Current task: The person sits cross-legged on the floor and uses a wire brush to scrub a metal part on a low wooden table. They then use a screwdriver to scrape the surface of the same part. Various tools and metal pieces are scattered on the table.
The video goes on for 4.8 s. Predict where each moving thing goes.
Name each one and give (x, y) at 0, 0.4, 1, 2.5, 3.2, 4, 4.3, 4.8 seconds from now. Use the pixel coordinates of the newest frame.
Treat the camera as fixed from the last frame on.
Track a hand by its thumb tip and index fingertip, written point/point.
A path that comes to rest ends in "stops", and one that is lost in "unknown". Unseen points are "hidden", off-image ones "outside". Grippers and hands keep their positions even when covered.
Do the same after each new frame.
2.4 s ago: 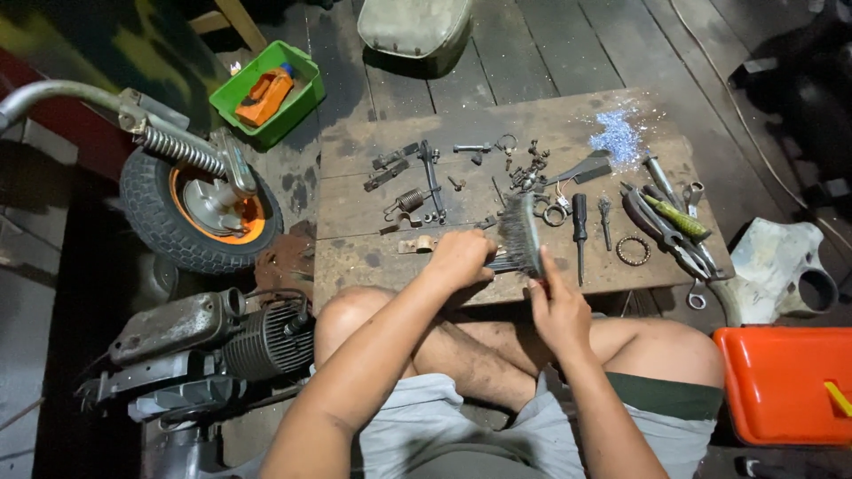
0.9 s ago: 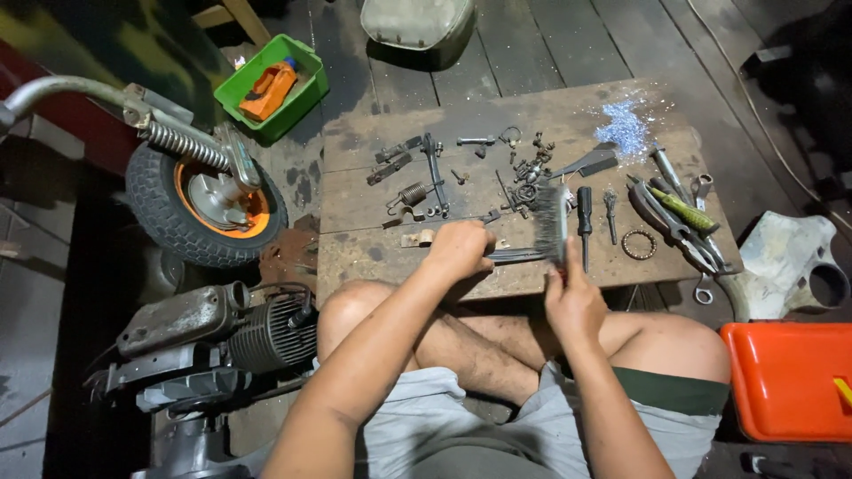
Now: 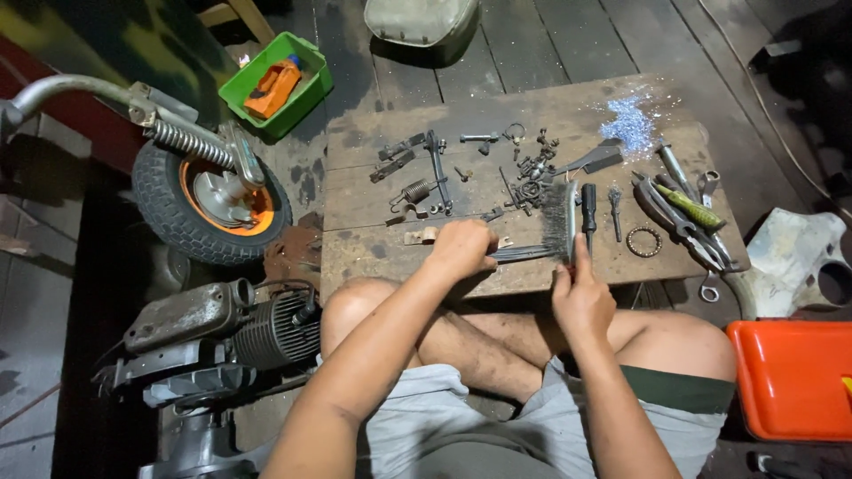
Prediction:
wire brush with red handle: (568, 233) (550, 235) (564, 233) (555, 235) (538, 238) (551, 237) (545, 238) (578, 232)
right hand: (559, 271)/(577, 236) (544, 272)/(557, 240) (559, 272)/(575, 238) (551, 275)/(569, 239) (542, 282)/(549, 244) (555, 276)/(562, 243) (551, 276)/(556, 242) (572, 271)/(594, 240)

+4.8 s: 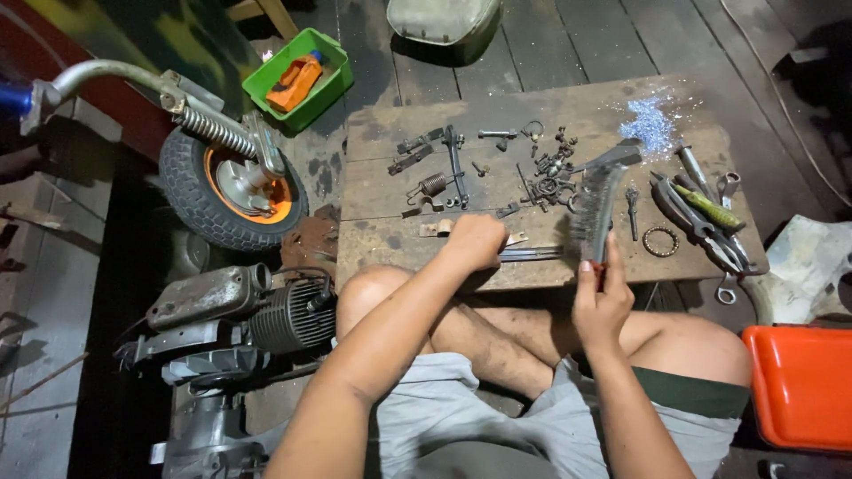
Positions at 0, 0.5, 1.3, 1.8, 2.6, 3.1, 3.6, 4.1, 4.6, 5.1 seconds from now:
wire brush with red handle: (598, 224) (557, 232) (550, 240) (551, 233) (569, 227) (567, 231) (580, 228) (551, 231) (566, 232) (568, 235)
left hand: (497, 263)/(494, 250) (499, 262)/(496, 245) (499, 246)/(499, 244) (509, 264)/(507, 251) (511, 267)/(513, 256) (514, 262)/(516, 244) (512, 262)/(516, 249) (510, 260)/(516, 250) (511, 261)/(517, 251) (512, 254)/(508, 238)
right hand: (589, 262)/(613, 231) (561, 274)/(568, 238) (548, 286)/(561, 246) (550, 275)/(562, 240) (566, 267)/(580, 233) (565, 269)/(577, 238) (573, 265)/(588, 232) (553, 273)/(564, 239) (562, 271)/(576, 239) (571, 278)/(579, 241)

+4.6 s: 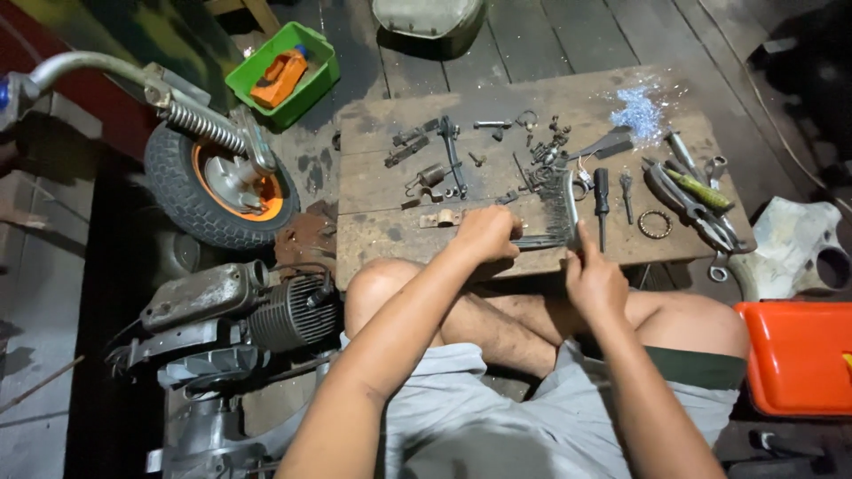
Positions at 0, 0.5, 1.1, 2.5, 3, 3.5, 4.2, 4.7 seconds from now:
wire brush with red handle: (568, 217) (571, 219) (574, 219) (584, 215) (561, 215) (564, 213) (545, 216) (584, 219)
right hand: (566, 255)/(578, 223) (575, 261)/(583, 225) (576, 255)/(585, 223) (580, 256)/(590, 220) (569, 259)/(573, 225) (567, 261)/(571, 229) (547, 263)/(552, 228) (578, 254)/(594, 229)

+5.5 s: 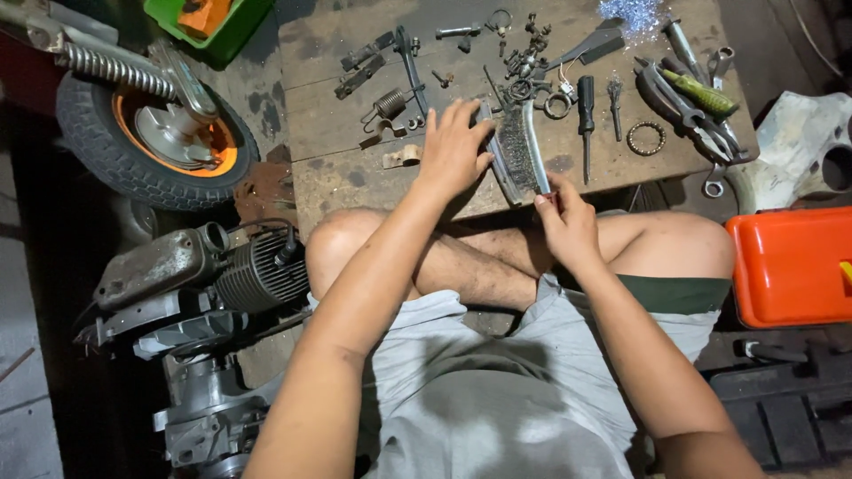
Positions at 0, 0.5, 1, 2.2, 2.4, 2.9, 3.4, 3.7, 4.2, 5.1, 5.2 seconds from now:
wire brush with red handle: (531, 160) (553, 150) (570, 148) (542, 149) (545, 142) (544, 145) (531, 133) (519, 138) (541, 136) (534, 117) (527, 126)
left hand: (491, 159)/(493, 128) (504, 170)/(506, 104) (509, 184)/(506, 145) (493, 176)/(492, 156) (493, 179)/(494, 157) (493, 179)/(492, 159) (491, 177)/(490, 156) (491, 179)/(490, 156) (491, 180)/(489, 160) (495, 183)/(491, 167) (498, 184)/(490, 170)
right hand: (539, 199)/(543, 175) (557, 186)/(571, 154) (569, 187)/(583, 154) (548, 190)/(553, 152) (555, 186)/(558, 151) (543, 189)/(547, 153) (546, 189)/(544, 152) (532, 188)/(529, 150) (554, 184)/(551, 145) (538, 154)/(542, 164) (523, 168)/(539, 172)

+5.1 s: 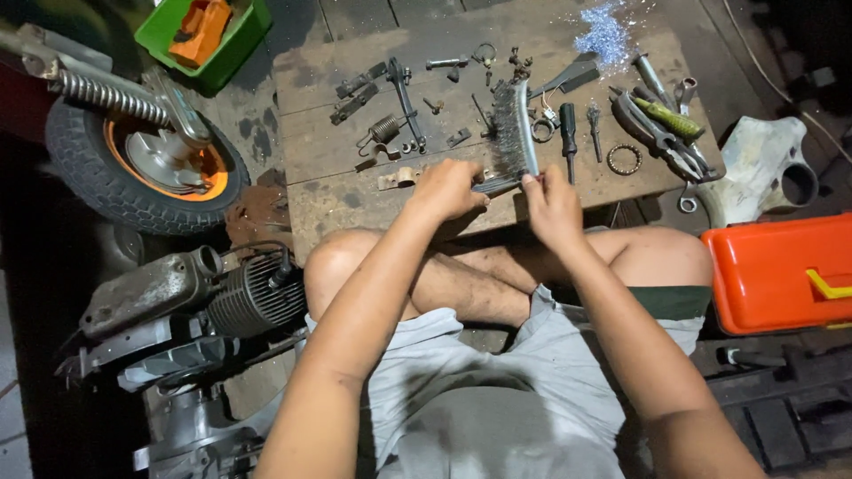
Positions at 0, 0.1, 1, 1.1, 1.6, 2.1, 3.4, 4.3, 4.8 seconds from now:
wire brush with red handle: (523, 142) (517, 151) (516, 151) (520, 154) (521, 148) (500, 165) (609, 122) (627, 126) (627, 126)
long grooved metal strip: (485, 188) (487, 188) (494, 187) (495, 190) (494, 189) (492, 190) (492, 183) (499, 178) (504, 167)
black-handled screwdriver: (568, 148) (568, 148) (568, 148) (568, 148) (568, 148) (568, 148) (568, 148) (591, 155) (567, 189)
left hand: (489, 204)/(484, 189) (492, 205)/(483, 192) (493, 202)/(485, 192) (492, 202)/(486, 194) (493, 202)/(485, 195) (492, 204)/(484, 196) (483, 195)/(478, 179) (492, 166)/(494, 172) (502, 179)/(508, 171)
right hand: (528, 177)/(532, 187) (515, 190)/(530, 194) (518, 191)/(532, 192) (522, 195)/(538, 194) (522, 191)/(536, 190) (505, 204)/(519, 200) (572, 147)/(587, 146) (560, 162)/(575, 152) (555, 195)/(555, 181)

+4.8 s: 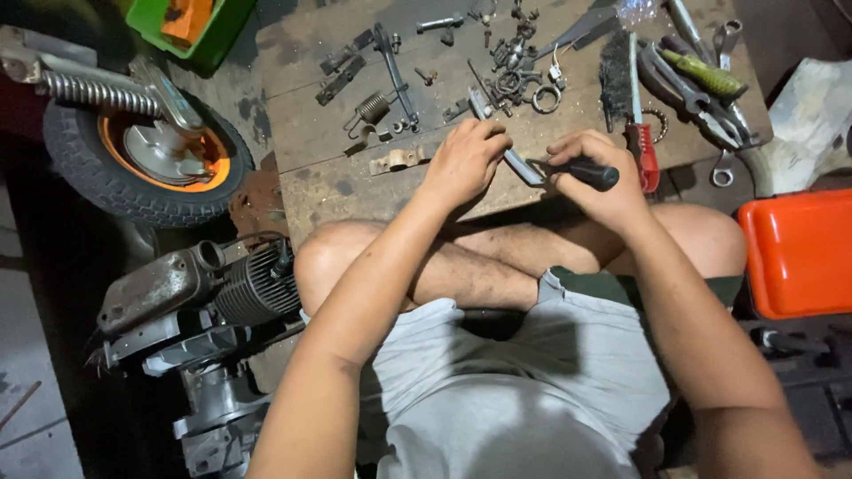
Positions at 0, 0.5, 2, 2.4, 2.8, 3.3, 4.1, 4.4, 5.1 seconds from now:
black-handled screwdriver: (570, 169) (572, 196) (568, 207) (566, 209) (565, 192) (570, 204) (569, 200) (571, 203) (563, 196)
right hand: (555, 177)/(555, 162) (553, 196)/(548, 190) (546, 207)/(540, 205) (546, 204)/(538, 202) (543, 191)/(537, 189) (548, 203)/(541, 200) (546, 201)/(541, 199) (547, 202)/(540, 201) (542, 194)/(532, 191)

